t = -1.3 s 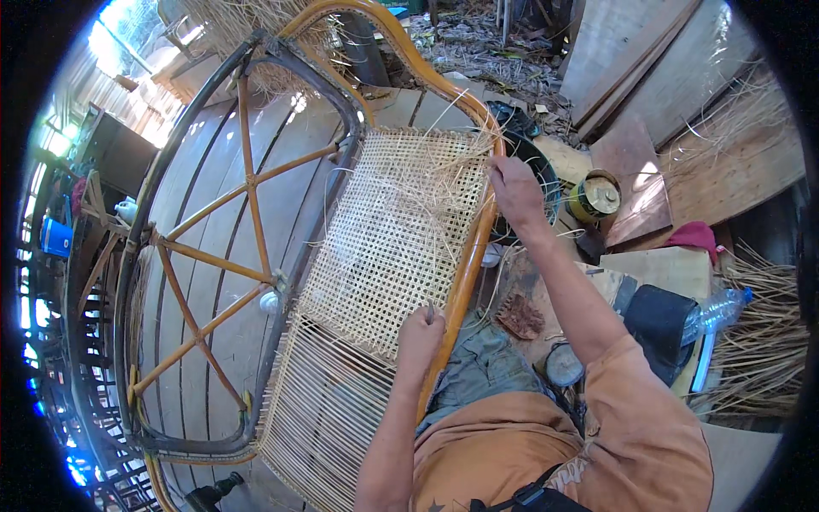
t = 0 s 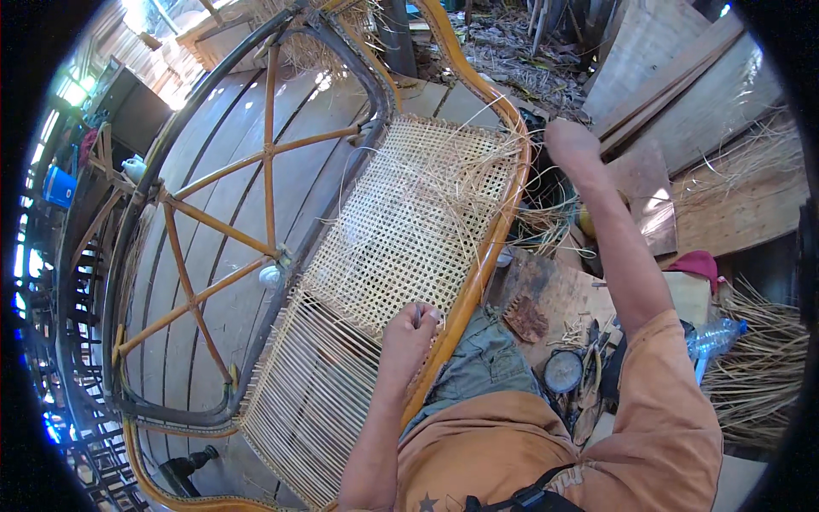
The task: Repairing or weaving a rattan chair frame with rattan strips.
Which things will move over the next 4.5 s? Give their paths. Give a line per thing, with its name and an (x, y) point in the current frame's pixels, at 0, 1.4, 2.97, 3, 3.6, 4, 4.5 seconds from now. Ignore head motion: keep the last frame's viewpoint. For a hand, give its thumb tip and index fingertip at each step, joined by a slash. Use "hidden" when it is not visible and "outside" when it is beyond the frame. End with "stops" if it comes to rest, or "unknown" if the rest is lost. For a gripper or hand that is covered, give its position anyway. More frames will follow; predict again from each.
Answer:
knife with dark wrapped handle: (417, 316) (377, 443) (360, 333) stops
thin rattan strip: (525, 136) hidden (461, 298) (460, 298) (463, 302) stops
left hand: (437, 313)/(438, 318) (386, 409)/(398, 408) (370, 330)/(366, 337) (369, 331)/(366, 338) (367, 336)/(364, 342) stops
right hand: (553, 138)/(555, 141) (490, 322)/(485, 325) (469, 299)/(472, 295) stops

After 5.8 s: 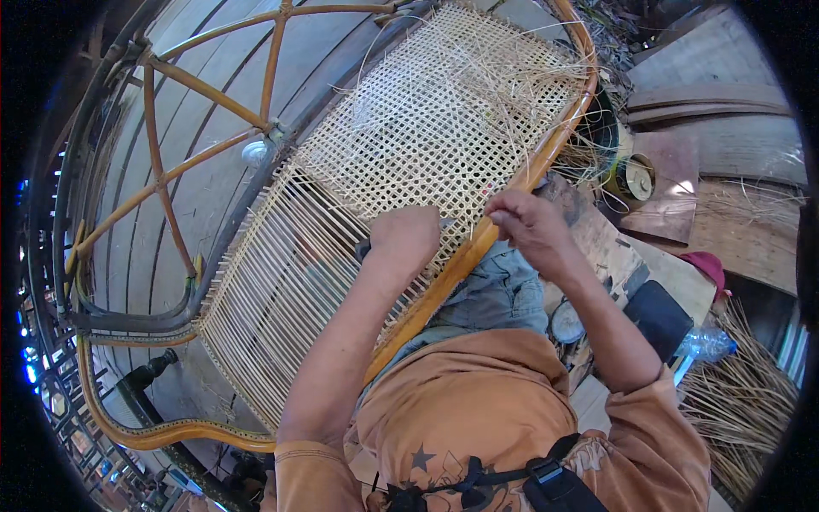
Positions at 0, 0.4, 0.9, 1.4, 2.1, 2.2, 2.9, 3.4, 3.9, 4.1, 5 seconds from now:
knife with dark wrapped handle: (407, 236) (395, 213) (420, 192) (417, 189) (339, 211) (343, 211) (402, 189) (392, 191) (349, 213) (432, 204) (414, 213)
thin rattan strip: (479, 220) (478, 229) (487, 227) (481, 234) (453, 206) (443, 219) (473, 221) (466, 222) (484, 256) (484, 259) (480, 224)
left hand: (434, 227)/(423, 231) (443, 214)/(439, 216) (458, 213)/(457, 214) (456, 212)/(455, 212) (417, 226)/(395, 220) (426, 223)/(402, 217) (443, 214)/(441, 213) (440, 216)/(437, 209) (421, 216)/(400, 210) (438, 218)/(420, 217) (406, 226)/(398, 229)
right hand: (497, 212)/(488, 207) (487, 227)/(488, 223) (488, 228)/(498, 235) (481, 232)/(491, 237) (460, 211)/(463, 210) (449, 220)/(457, 224) (473, 226)/(484, 229) (469, 222)/(474, 221) (484, 227)/(499, 224) (486, 253)/(502, 253) (507, 219)/(514, 217)

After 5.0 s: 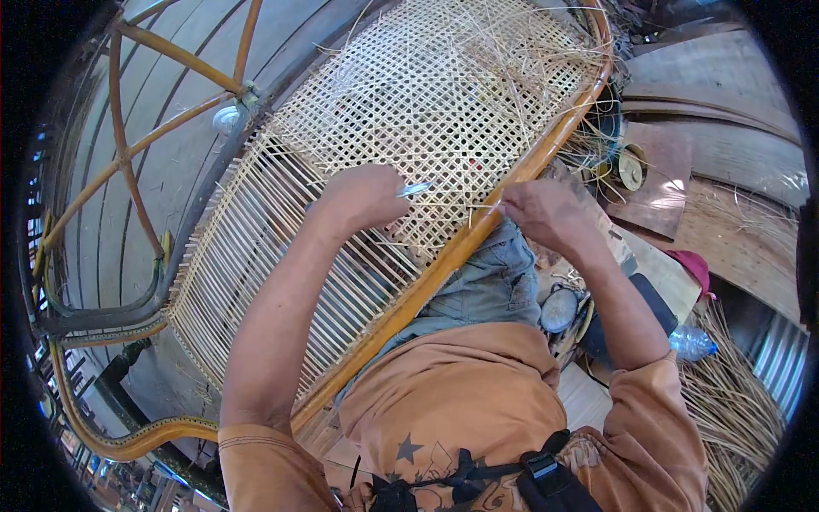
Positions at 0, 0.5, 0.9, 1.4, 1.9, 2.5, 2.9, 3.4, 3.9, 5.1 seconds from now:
knife with dark wrapped handle: (404, 192) (387, 198) (375, 200) (361, 196) (317, 166) (458, 168) (453, 172) (440, 213) (418, 232) (439, 202)
thin rattan strip: (476, 207) (475, 207) (477, 206) (469, 212) (483, 206) (476, 190) (467, 200) (471, 203) (469, 199) (474, 198)
small white-tipped glue stick: hidden hidden hidden hidden hidden hidden hidden (542, 157) (540, 158) (502, 213)
left hand: (396, 206)/(386, 208) (384, 213)/(370, 214) (377, 214)/(363, 218) (362, 209)/(347, 216) (342, 176)/(325, 183) (472, 187)/(443, 192) (467, 190)/(449, 198) (475, 207)/(468, 207) (473, 200)/(464, 205) (477, 200)/(467, 205)
right hand: (508, 205)/(514, 203) (495, 205)/(502, 206) (496, 203)/(501, 202) (484, 201)/(490, 206) (505, 197)/(506, 196) (571, 229)/(566, 224) (556, 185)/(558, 180) (546, 168)/(547, 162) (546, 164)/(547, 160) (522, 227)/(512, 231)

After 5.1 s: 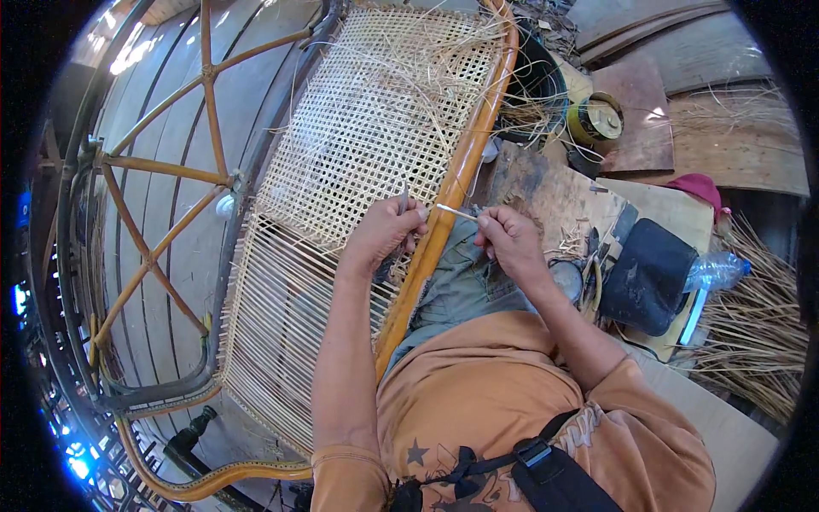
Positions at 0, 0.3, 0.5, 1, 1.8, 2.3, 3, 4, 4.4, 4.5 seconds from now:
knife with dark wrapped handle: (398, 224) (401, 223) (399, 221) (401, 214) (407, 195) (411, 191) (429, 191) (370, 232) (391, 224) (393, 220)
small white-tipped glue stick: (459, 212) (456, 215) (456, 213) (454, 211) (535, 196) (545, 181) (510, 147) hidden hidden hidden
left hand: (428, 210)/(426, 218) (430, 211)/(425, 217) (428, 212)/(424, 218) (427, 210)/(424, 215) (416, 215)/(412, 226) (418, 211)/(410, 223) (417, 210)/(408, 210) (371, 243)/(361, 240) (386, 233)/(380, 228) (389, 230)/(380, 228)
right hand: (482, 219)/(476, 225) (479, 221)/(475, 226) (478, 220)/(474, 222) (474, 223)/(471, 216) (557, 212)/(555, 204) (565, 197)/(562, 191) (520, 149)/(524, 141) (433, 209)/(436, 206) stops

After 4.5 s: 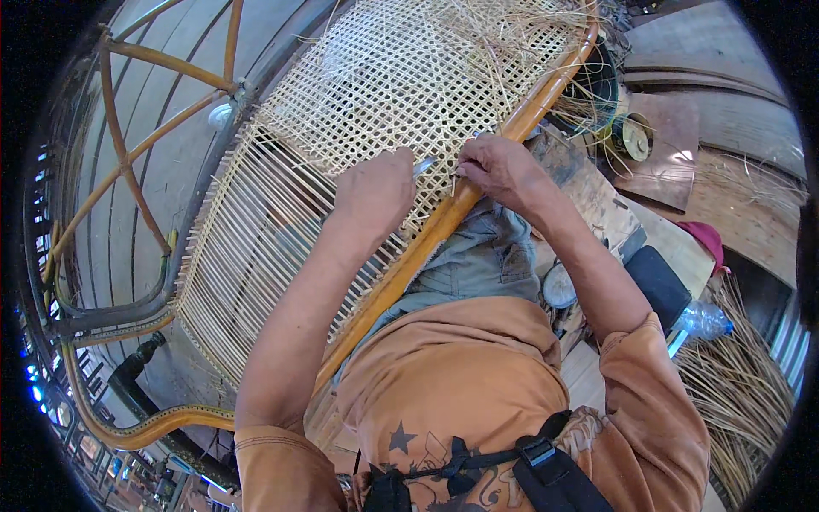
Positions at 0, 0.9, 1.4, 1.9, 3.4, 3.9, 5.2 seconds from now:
knife with dark wrapped handle: (417, 168) (407, 161) (392, 152) (499, 176) (466, 223) (380, 265) (334, 167)
thin rattan strip: (454, 180) (459, 174) (470, 141) hidden hidden (396, 179) (431, 173)
left hand: (410, 178)/(399, 172) (409, 181)/(394, 189) (406, 165)/(382, 175) (430, 155)/(425, 171) (463, 260)/(463, 254) (387, 247)/(407, 240) (389, 171)/(387, 171)
right hand: (464, 169)/(468, 164) (464, 160)/(473, 150) (477, 141)/(478, 150) (486, 181)/(480, 172) (481, 225)/(489, 208) (425, 202)/(419, 188) (438, 172)/(444, 173)

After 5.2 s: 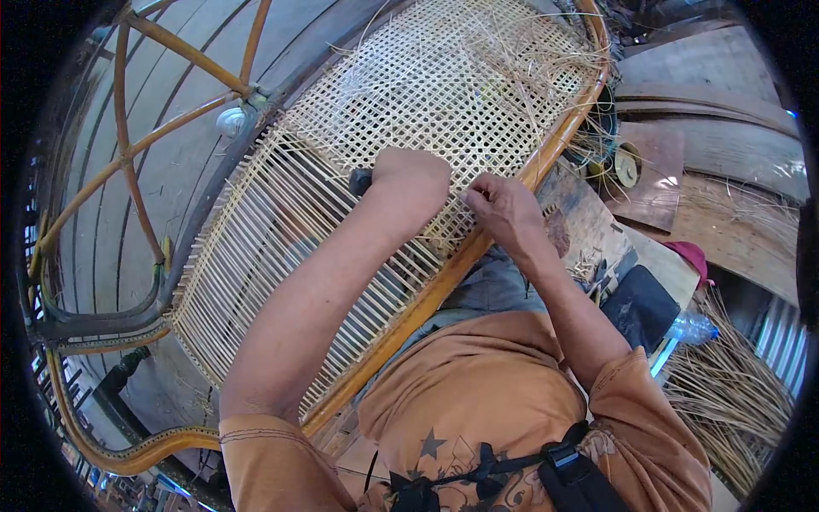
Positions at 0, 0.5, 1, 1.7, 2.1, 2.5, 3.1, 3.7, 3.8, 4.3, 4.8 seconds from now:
knife with dark wrapped handle: (370, 183) (404, 156) (417, 152) (407, 153) (398, 155) (388, 158) (382, 159) (390, 158) (391, 159) (368, 154) (435, 178)
thin rattan strip: (463, 196) (476, 199) (480, 211) (478, 204) (474, 204) (473, 204) (467, 212) stops
left hand: (426, 192)/(421, 191) (447, 184)/(443, 184) (453, 187)/(451, 185) (447, 187)/(445, 186) (440, 189)/(439, 186) (438, 189)/(437, 187) (436, 189)/(429, 185) (438, 188)/(435, 186) (438, 190)/(435, 187) (433, 188)/(419, 179) (437, 187)/(431, 185)
right hand: (472, 196)/(474, 197) (482, 207)/(488, 208) (480, 217)/(486, 216) (484, 214)/(484, 214) (481, 215)/(482, 216) (476, 223)/(477, 215) (477, 218)/(479, 214) (474, 217)/(477, 209) (476, 215)/(478, 205) (477, 206)/(481, 202) (474, 204)/(480, 198)

